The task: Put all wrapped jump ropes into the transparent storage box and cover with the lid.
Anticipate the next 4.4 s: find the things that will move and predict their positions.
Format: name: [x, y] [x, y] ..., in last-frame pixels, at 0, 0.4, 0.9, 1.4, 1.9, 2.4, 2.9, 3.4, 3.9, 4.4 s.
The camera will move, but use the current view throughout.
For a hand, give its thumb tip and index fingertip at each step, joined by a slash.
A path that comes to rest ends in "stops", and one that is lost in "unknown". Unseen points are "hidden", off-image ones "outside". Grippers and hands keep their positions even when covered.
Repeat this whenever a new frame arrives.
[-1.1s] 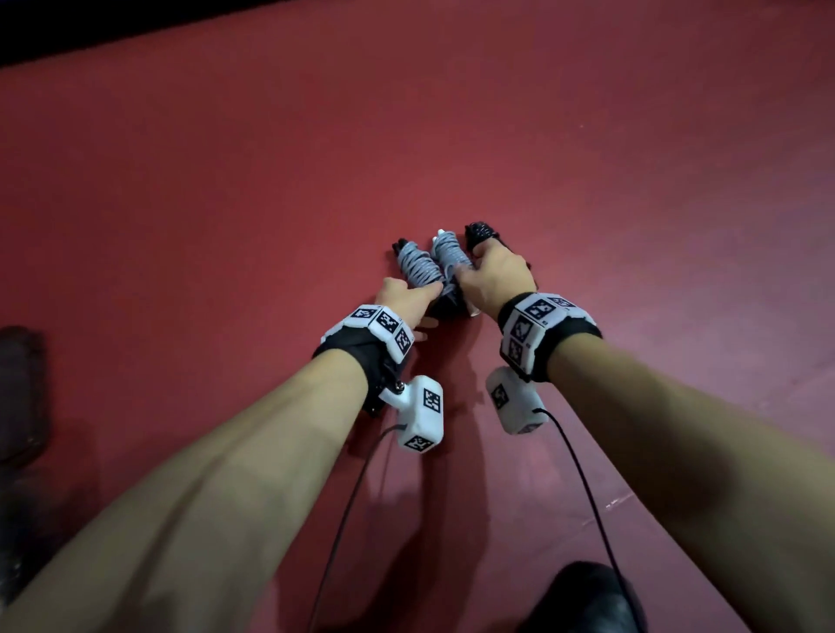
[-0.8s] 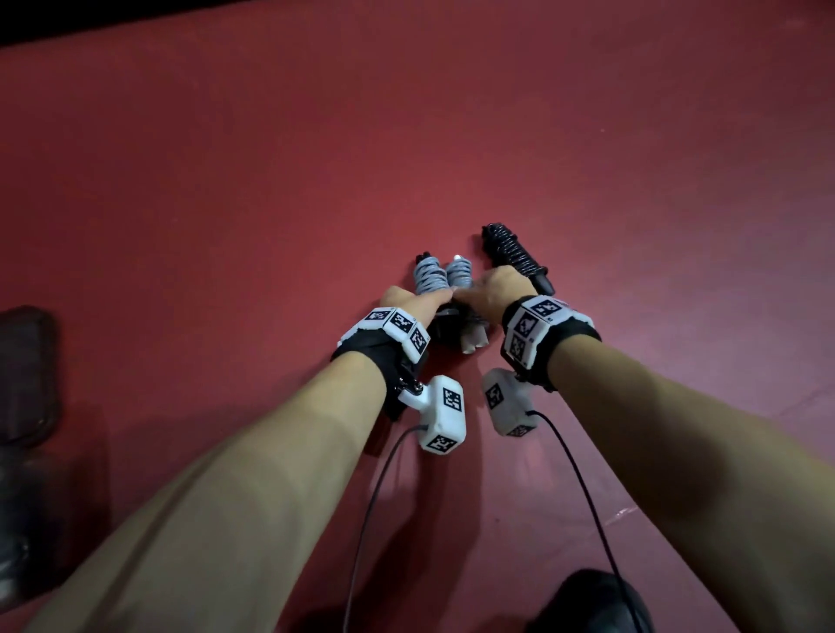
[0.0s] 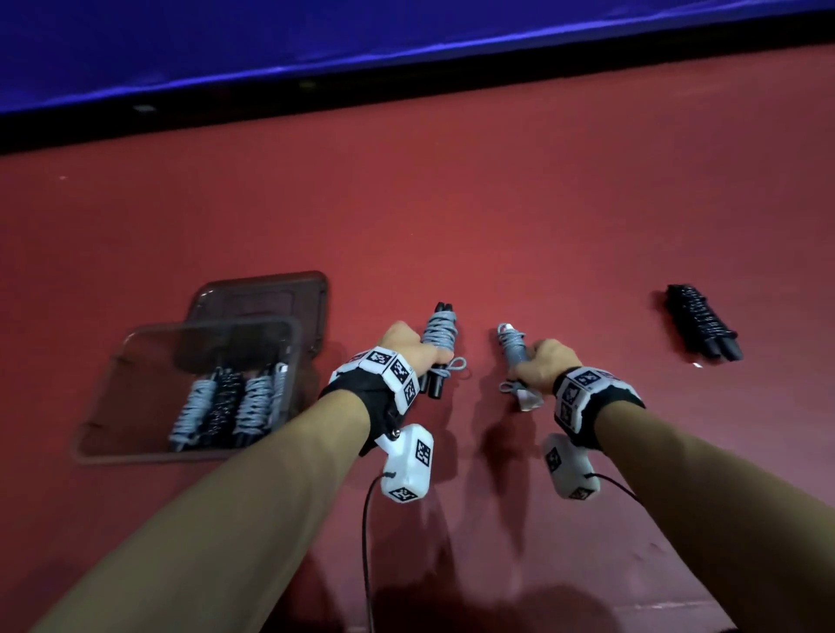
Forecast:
gray wrapped jump rope with black handles: [440, 342] [292, 262] [146, 389] [176, 390] [180, 395] stops
gray wrapped jump rope with white handles: [517, 360] [345, 295] [212, 368] [223, 397] [231, 395] stops
black wrapped jump rope: [701, 321] [701, 321] [701, 321] [701, 321] [701, 321] [701, 321] [694, 317] [676, 318] [441, 251] [219, 328]
left hand: [451, 355]/[427, 352] [311, 278]/[275, 275] [154, 398]/[129, 400] [191, 406]/[159, 406] [196, 354]/[193, 359] [491, 233]/[484, 256] [655, 296]/[632, 298] [621, 278]/[603, 281] [446, 263]/[415, 247] [174, 330]/[179, 342]
right hand: [505, 377]/[524, 373] [344, 311]/[338, 307] [171, 377]/[207, 371] [212, 392]/[221, 394] [217, 372]/[218, 376] [487, 281]/[485, 285] [715, 330]/[708, 317] [666, 333]/[697, 327] [421, 284]/[453, 258] [187, 342]/[233, 308]

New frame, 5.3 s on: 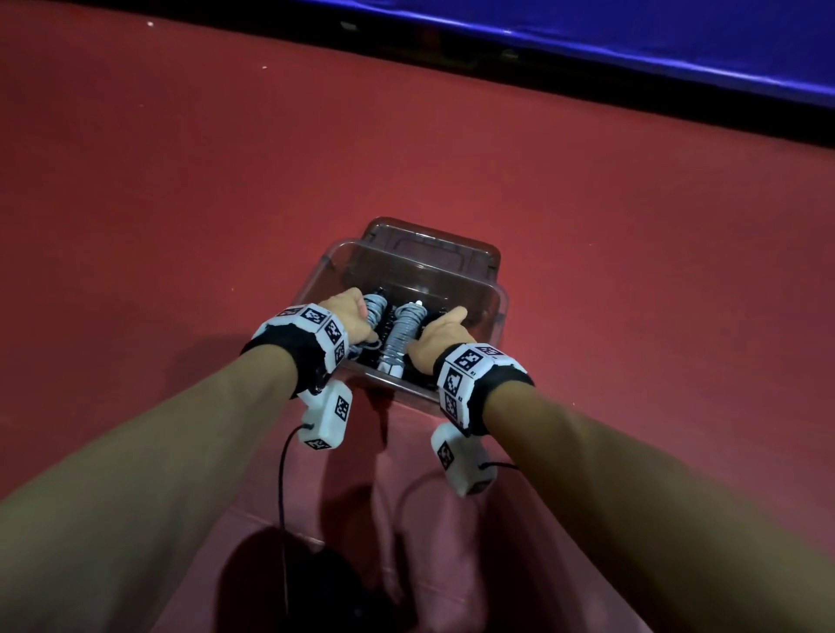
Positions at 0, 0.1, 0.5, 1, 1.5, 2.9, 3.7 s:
gray wrapped jump rope with black handles: [372, 317] [373, 316] [372, 317] [360, 330] [348, 343] hidden hidden
smoky transparent box lid: [428, 261] [428, 261] [428, 261] [428, 261] [437, 264] [395, 305] [398, 320]
right hand: [407, 343]/[446, 329] [415, 347]/[446, 331] [415, 357]/[436, 336] [504, 244]/[502, 252] [488, 304]/[494, 308] [490, 278]/[494, 260] [434, 310]/[459, 263]

